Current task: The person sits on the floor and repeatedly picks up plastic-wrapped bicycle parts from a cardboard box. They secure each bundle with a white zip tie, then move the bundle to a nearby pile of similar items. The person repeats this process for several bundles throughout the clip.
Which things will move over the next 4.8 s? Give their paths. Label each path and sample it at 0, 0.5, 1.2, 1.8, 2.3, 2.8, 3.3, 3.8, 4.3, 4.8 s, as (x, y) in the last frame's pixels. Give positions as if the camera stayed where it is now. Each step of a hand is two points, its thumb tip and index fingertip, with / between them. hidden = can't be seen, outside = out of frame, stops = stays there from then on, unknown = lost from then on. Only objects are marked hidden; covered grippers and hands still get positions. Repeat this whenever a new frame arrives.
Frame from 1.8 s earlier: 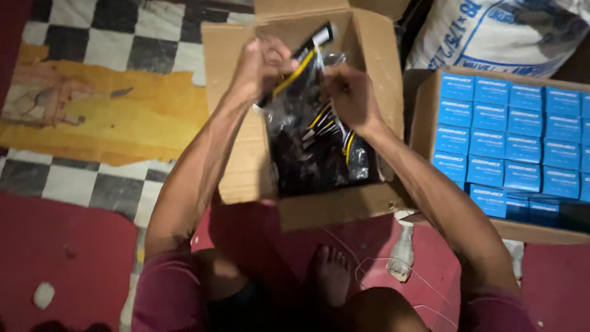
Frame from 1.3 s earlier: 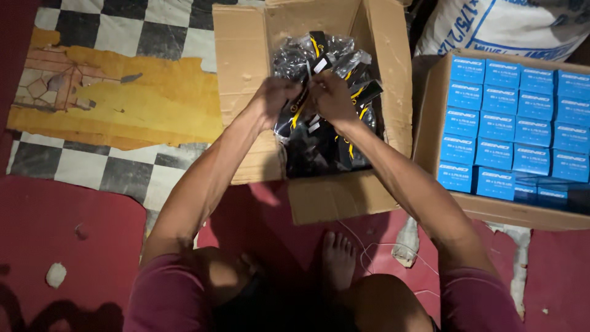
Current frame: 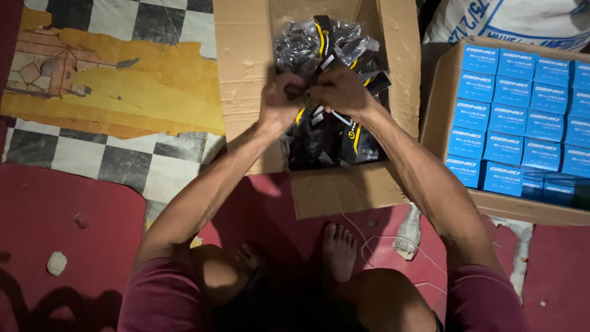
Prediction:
bundle of plastic-wrapped bicycle parts: (313, 111) (316, 116) (359, 130) (358, 127) (356, 126) (356, 126) (355, 127) (350, 124) (349, 119) (344, 124)
white zip tie: (339, 117) (360, 105) (402, 81) (409, 79) (404, 75) (399, 75) (396, 77) (387, 71) (389, 78) (404, 65)
left hand: (307, 95)/(301, 85) (305, 85)/(308, 85) (370, 76)/(375, 77) (390, 72)/(404, 62) (383, 65)/(386, 64) (374, 68)/(384, 67) (387, 72)/(399, 71) (379, 75)/(374, 66) (349, 68)/(351, 80) (366, 73)/(371, 64)
right hand: (314, 93)/(314, 100) (316, 97)/(316, 89) (400, 93)/(397, 82) (412, 87)/(409, 66) (409, 83)/(408, 60) (405, 83)/(401, 60) (391, 80)/(410, 62) (408, 65)/(405, 74) (443, 73)/(441, 84) (534, 56)/(497, 69)

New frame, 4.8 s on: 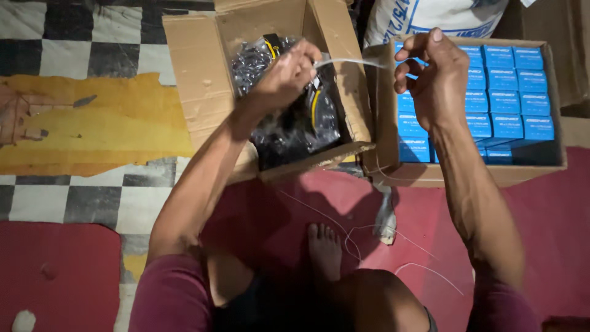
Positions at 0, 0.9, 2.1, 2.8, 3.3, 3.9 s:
bundle of plastic-wrapped bicycle parts: (302, 120) (215, 30) hidden hidden hidden hidden
white zip tie: (343, 61) outside hidden hidden hidden hidden
left hand: (312, 72)/(315, 64) outside unknown
right hand: (437, 34)/(413, 50) (357, 16)/(355, 33) unknown

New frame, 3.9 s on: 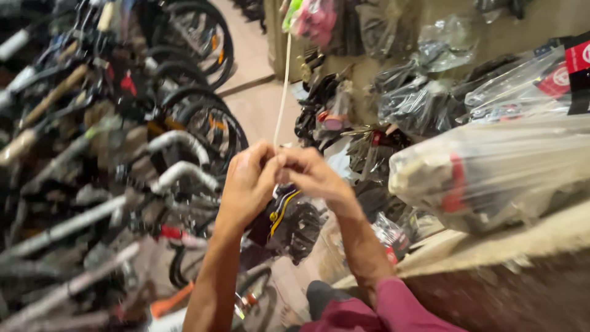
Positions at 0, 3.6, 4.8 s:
right hand: (277, 169)/(273, 169) outside outside

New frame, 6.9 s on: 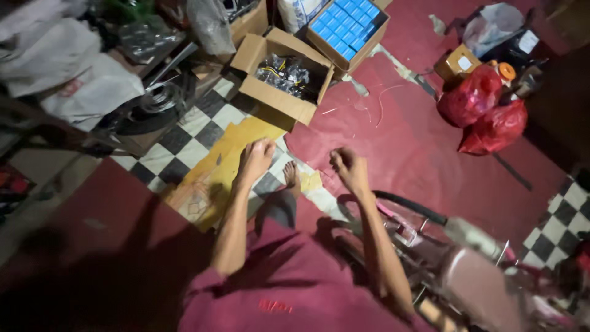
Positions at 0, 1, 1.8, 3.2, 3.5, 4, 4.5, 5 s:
plastic-wrapped bicycle part with black-yellow label: hidden (286, 67) (286, 67) (277, 47) (286, 45) (286, 63) (295, 61) (297, 62)
white zip tie: hidden hidden hidden (294, 56) (284, 39) (281, 55) (317, 52) (317, 54)
left hand: (273, 147)/(273, 146) (280, 75)/(278, 71) (262, 69)/(258, 69) (263, 48)/(259, 45) (272, 46)/(270, 46) (275, 64)/(276, 64) (289, 62)/(288, 63) (291, 63)/(290, 62)
right hand: (332, 155)/(331, 158) (331, 94)/(328, 93) (350, 75)/(349, 75) (299, 57)/(299, 55) (288, 41)/(289, 42) (283, 56)/(283, 57) (294, 61)/(295, 63) (294, 61)/(295, 63)

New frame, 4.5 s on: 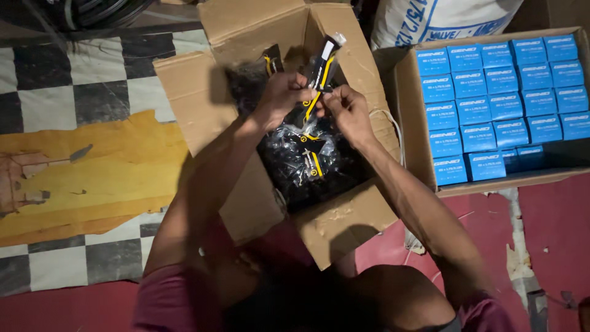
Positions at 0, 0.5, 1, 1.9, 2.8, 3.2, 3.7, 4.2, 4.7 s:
plastic-wrapped bicycle part with black-yellow label: (313, 100) (317, 105) (317, 108) (323, 112) (331, 116) (324, 113) (312, 136) (312, 134) (300, 131)
plastic-wrapped bicycle part with black-yellow label: (258, 78) (258, 78) (258, 78) (258, 78) (258, 78) (258, 78) (258, 73) (257, 67) (257, 60)
white zip tie: (389, 118) (386, 121) (387, 126) (385, 118) (389, 110) (339, 86) (331, 80) (333, 101) (393, 111)
left hand: (314, 91)/(310, 90) (318, 96)/(315, 92) (320, 97)/(321, 89) (316, 98)/(320, 93) (324, 103)/(324, 103) (312, 69)/(313, 73) (313, 42)/(311, 33) (272, 52)/(271, 52) (248, 40)/(243, 36)
right hand: (326, 96)/(326, 103) (326, 97)/(326, 103) (324, 97)/(328, 103) (323, 100)/(328, 105) (331, 104)/(333, 107) (353, 82)/(355, 77) (338, 81)/(343, 88) (336, 102)/(341, 110) (309, 75)/(309, 80)

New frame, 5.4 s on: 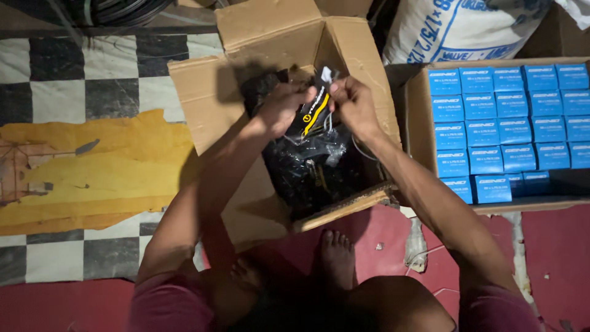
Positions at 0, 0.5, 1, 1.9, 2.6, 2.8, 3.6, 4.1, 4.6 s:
plastic-wrapped bicycle part with black-yellow label: (315, 155) (314, 166) (315, 168) (317, 168) (315, 167) (316, 167) (316, 169) (318, 170) (341, 161)
plastic-wrapped bicycle part with black-yellow label: (313, 113) (315, 118) (317, 117) (317, 124) (315, 130) (315, 127) (316, 125) (321, 128) (347, 144)
white zip tie: (363, 152) (409, 159) (411, 156) (407, 150) (406, 148) (407, 147) (410, 155) (322, 94) (416, 80)
left hand: (313, 92)/(321, 101) (319, 106)/(314, 106) (311, 108)/(312, 101) (313, 109)/(318, 104) (311, 111)/(318, 107) (312, 112)/(314, 111) (316, 107)/(320, 102) (323, 72)/(318, 78) (317, 47)/(317, 45)
right hand: (332, 85)/(330, 92) (331, 97)/(332, 103) (330, 114)/(327, 120) (325, 111)/(328, 119) (322, 115)/(325, 121) (321, 113)/(326, 120) (324, 118)/(326, 124) (338, 101)/(342, 90) (416, 98)/(410, 110)

